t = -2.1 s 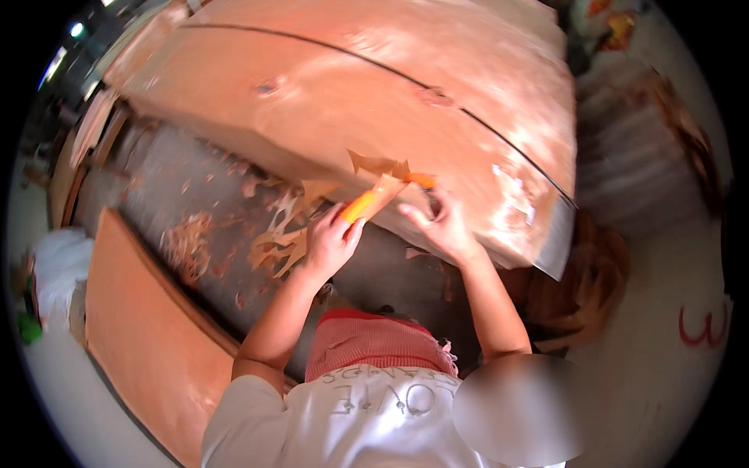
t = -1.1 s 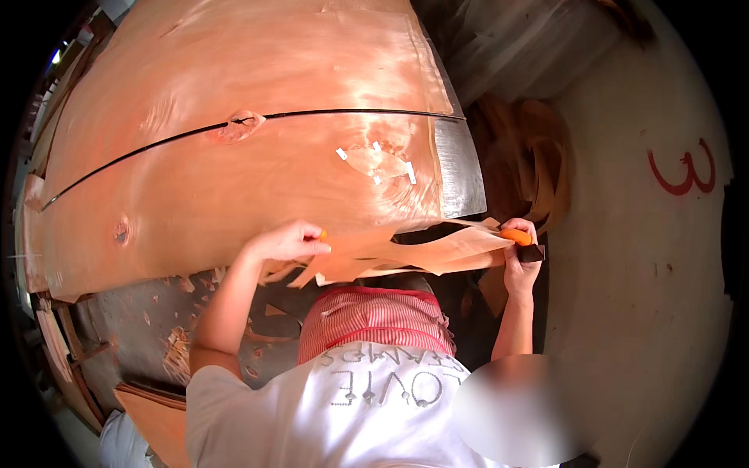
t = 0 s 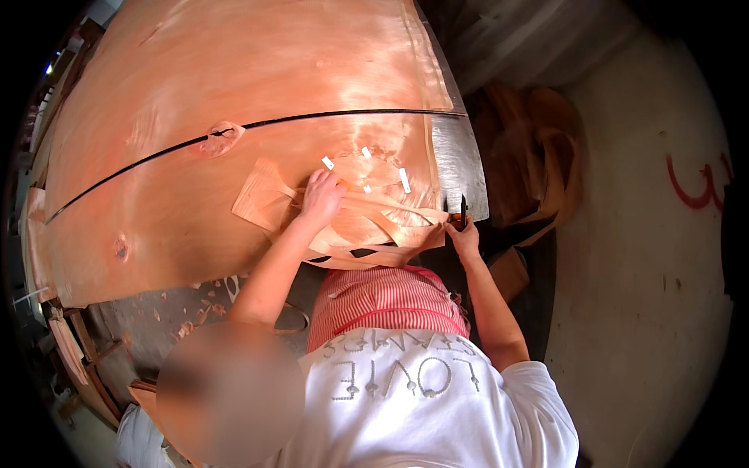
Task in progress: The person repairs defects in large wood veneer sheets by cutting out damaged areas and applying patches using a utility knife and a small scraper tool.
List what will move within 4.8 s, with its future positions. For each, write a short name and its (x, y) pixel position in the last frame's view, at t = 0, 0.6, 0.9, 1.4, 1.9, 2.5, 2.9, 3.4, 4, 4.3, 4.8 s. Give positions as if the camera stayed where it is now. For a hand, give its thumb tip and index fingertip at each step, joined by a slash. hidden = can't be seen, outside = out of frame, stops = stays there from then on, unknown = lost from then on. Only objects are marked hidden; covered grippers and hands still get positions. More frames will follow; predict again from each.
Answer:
black utility knife: (463, 212) (464, 226) (462, 219) (501, 215) (481, 189) (487, 190) (447, 219) (453, 215) (439, 181) (438, 181) (442, 235)
veneer scrap with cut-out holes: (351, 221) (357, 239) (363, 238) (384, 234) (377, 201) (386, 218) (384, 223) (375, 229) (377, 206) (381, 204) (387, 210)
left hand: (343, 202)/(340, 191) (328, 238)/(327, 226) (318, 237)/(321, 221) (347, 228)/(343, 226) (336, 169)/(333, 166) (364, 189)/(361, 183) (353, 195)/(348, 192) (356, 212)/(345, 211) (371, 179)/(369, 172) (375, 176)/(376, 167) (381, 190)/(374, 169)
right hand: (446, 224)/(456, 220) (452, 237)/(447, 224) (443, 233)/(442, 229) (478, 218)/(483, 206) (464, 200)/(468, 190) (471, 196)/(468, 186) (439, 231)/(442, 233) (443, 227)/(447, 233) (444, 190)/(449, 187) (445, 190)/(449, 185) (456, 237)/(443, 224)

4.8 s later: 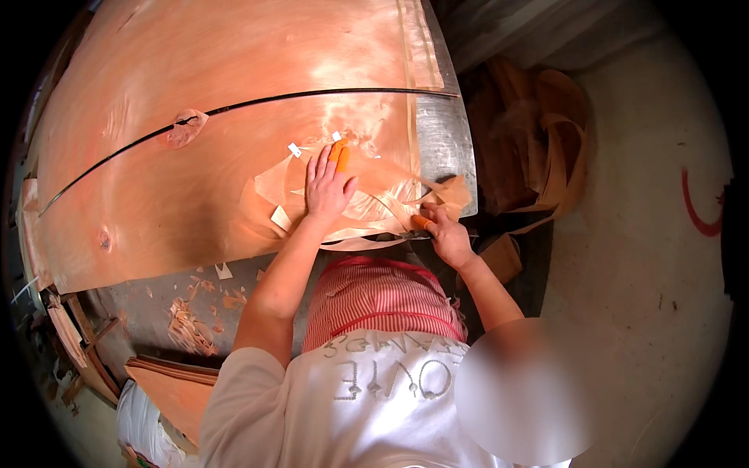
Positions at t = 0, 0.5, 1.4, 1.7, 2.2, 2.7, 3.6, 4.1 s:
black utility knife: (421, 232) (396, 182) (363, 186) (370, 192) (410, 170) (367, 170) (403, 192) (400, 193)
right hand: (437, 234)/(423, 219) (390, 192)/(390, 189) (381, 205)/(373, 188) (388, 210)/(381, 198) (435, 171)/(429, 167) (394, 165)/(385, 165) (418, 211)/(411, 195) (415, 216)/(412, 202)

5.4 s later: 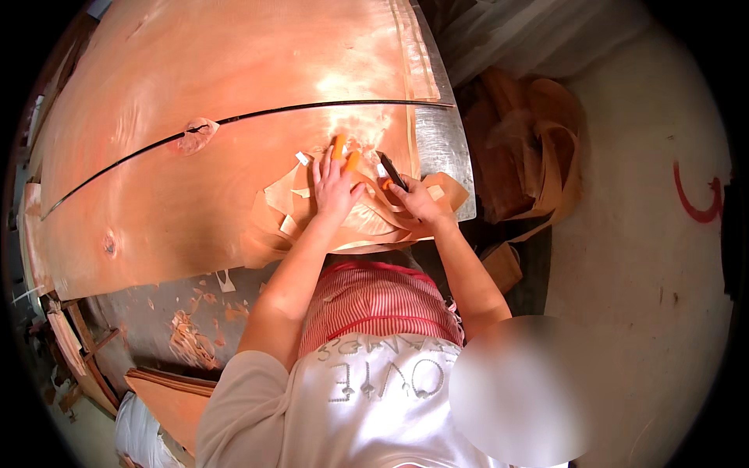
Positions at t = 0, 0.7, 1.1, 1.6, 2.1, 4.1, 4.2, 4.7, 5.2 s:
black utility knife: (392, 172) (388, 172) (440, 195) (474, 301) (451, 308) (382, 172) (378, 172) (372, 169) (435, 207)
veneer scrap with cut-out holes: (363, 208) (390, 232) (411, 235) hidden hidden hidden hidden hidden hidden
left hand: (360, 183)/(352, 163) (381, 220)/(368, 205) (381, 228)/(370, 198) (378, 226)/(374, 193) (379, 227)/(373, 192) (350, 212)/(339, 182) (350, 212)/(339, 182) (354, 212)/(354, 190) (356, 221)/(356, 200)
right hand: (390, 186)/(387, 185) (387, 187)/(384, 184) (435, 208)/(434, 201) (469, 312)/(468, 307) (449, 324)/(447, 317) (372, 192)/(375, 184) (368, 190)/(370, 182) (363, 186)/(371, 183) (427, 216)/(425, 213)

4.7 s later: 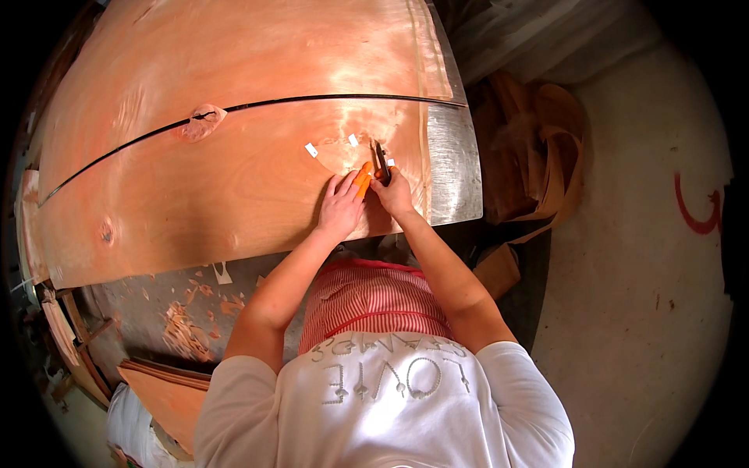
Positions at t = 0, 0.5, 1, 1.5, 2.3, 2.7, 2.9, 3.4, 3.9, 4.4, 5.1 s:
black utility knife: (382, 164) (443, 204) (394, 212) (361, 205) (277, 274) (180, 306) (156, 303) (114, 311) (92, 302) (71, 275) (72, 285)
left hand: (362, 206)/(363, 183) (365, 215)/(366, 194) (269, 223)/(243, 203) (265, 278)/(247, 263) (250, 346)/(250, 343) (185, 354)/(187, 347) (154, 349)/(155, 343) (187, 385)/(191, 385) (125, 365)/(128, 365) (97, 345)/(99, 345) (67, 311)/(69, 309)
right hand: (372, 180)/(381, 178) (435, 213)/(433, 210) (396, 220)/(394, 206) (371, 208)/(383, 211) (283, 280)/(275, 268) (181, 306)/(181, 301) (155, 303)/(158, 299) (113, 310)/(115, 307) (92, 305)/(94, 302) (73, 281)/(76, 281) (71, 288)/(74, 287)

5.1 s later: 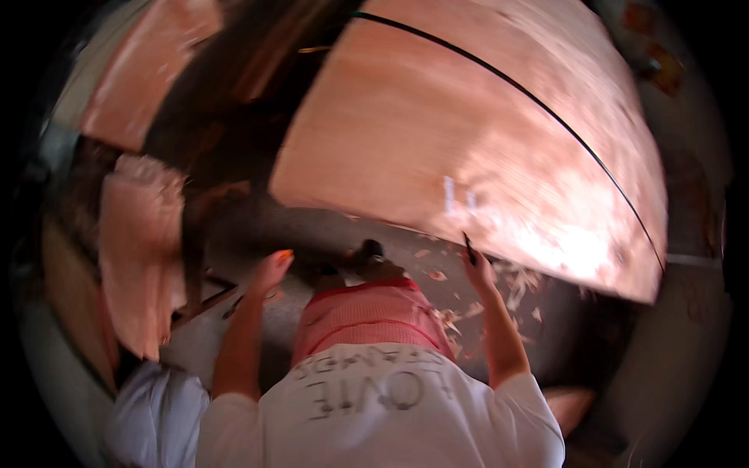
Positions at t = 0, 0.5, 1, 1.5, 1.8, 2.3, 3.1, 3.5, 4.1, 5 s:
black utility knife: (470, 249) (416, 277) (361, 300) (381, 304) (389, 305) (397, 293) (416, 341) (445, 374) (514, 374) (602, 327)
rectangular veneer sheet: hidden (128, 240) (130, 246) (134, 247) (121, 237) (70, 223) (267, 91) (473, 96) (634, 233) (616, 281)
left hand: (291, 258)/(289, 254) (173, 258)/(154, 254) (149, 262)/(142, 258) (133, 258)/(133, 258) (130, 251)/(130, 253) (68, 251)/(64, 242) (164, 70)/(169, 57) (487, 60)/(478, 54) (636, 220)/(635, 219) (601, 310)/(603, 303)
right hand: (465, 253)/(467, 254) (412, 285)/(412, 283) (360, 308)/(358, 305) (377, 312)/(379, 309) (385, 314)/(387, 313) (391, 302)/(393, 298) (411, 342)/(411, 342) (441, 376)/(439, 377) (510, 377)/(510, 375) (601, 329)/(599, 327)

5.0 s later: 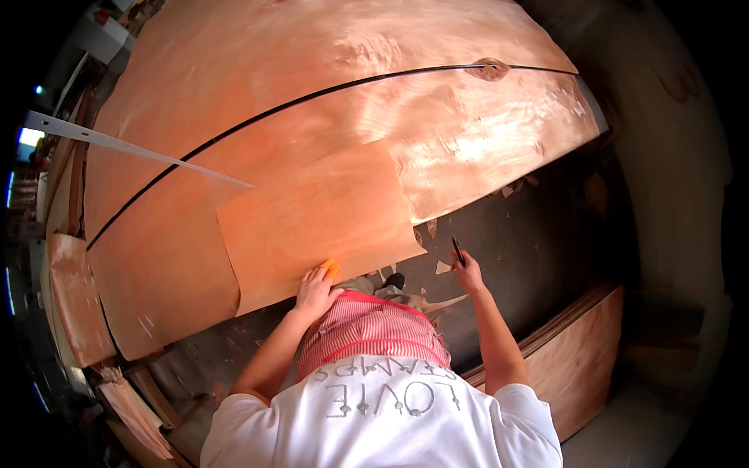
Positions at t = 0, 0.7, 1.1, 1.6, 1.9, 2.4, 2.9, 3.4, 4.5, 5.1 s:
black utility knife: (458, 252) (404, 150) (402, 190) (386, 175) (367, 189) (344, 204) (391, 157) (341, 175) (421, 176) (386, 136)
rectangular veneer sheet: (316, 225) (317, 215) (321, 223) (323, 215) (324, 214) (324, 217) (327, 212) stops
left hand: (337, 284)/(335, 269) (339, 230)/(323, 203) (345, 234)/(324, 211) (334, 199)/(315, 184) (319, 198)/(300, 185) (323, 198)/(309, 185) (333, 194)/(309, 184) (337, 193)/(308, 183) (348, 191)/(343, 173) (347, 192)/(327, 171)
right hand: (455, 258)/(453, 256) (390, 161)/(394, 159) (401, 193)/(401, 184) (391, 179)/(389, 176) (375, 192)/(371, 193) (360, 214)/(348, 203) (401, 145)/(384, 158) (360, 158)/(346, 171) (435, 185)/(429, 176) (393, 146)/(388, 134)

